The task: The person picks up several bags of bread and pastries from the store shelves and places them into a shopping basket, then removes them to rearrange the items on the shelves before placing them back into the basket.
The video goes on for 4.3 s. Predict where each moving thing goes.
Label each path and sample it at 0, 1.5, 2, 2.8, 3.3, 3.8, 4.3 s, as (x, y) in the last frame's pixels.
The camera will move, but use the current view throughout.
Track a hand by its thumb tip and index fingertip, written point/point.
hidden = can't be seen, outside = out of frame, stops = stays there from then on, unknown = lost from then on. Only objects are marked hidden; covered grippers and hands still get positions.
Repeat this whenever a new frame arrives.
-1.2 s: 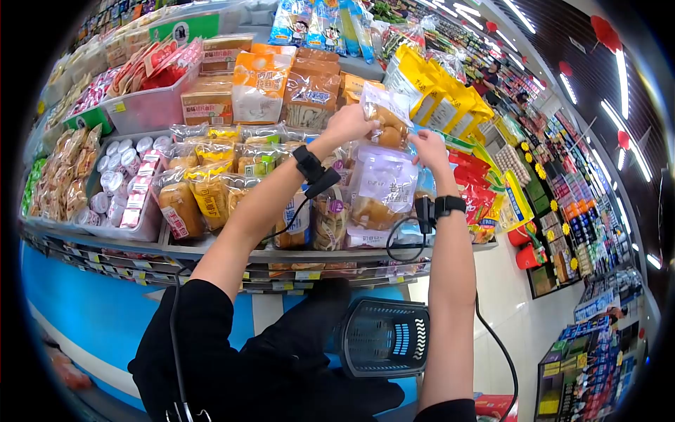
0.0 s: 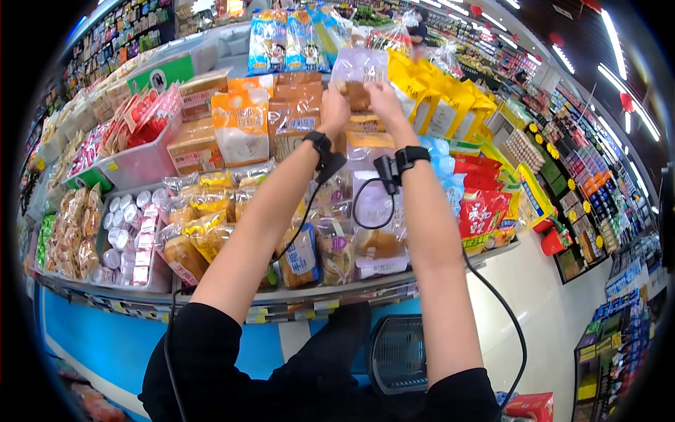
left hand: (344, 96)/(336, 90) (347, 66)/(341, 66) (349, 70)/(327, 57) (379, 107)/(378, 111) (316, 326)/(313, 287) (336, 329)/(343, 323) (357, 339)/(366, 349)
right hand: (366, 85)/(368, 87) (431, 140)/(427, 144) (412, 138)/(412, 144) (416, 128)/(411, 134) (306, 310)/(299, 266) (306, 349)/(298, 326) (332, 350)/(326, 333)

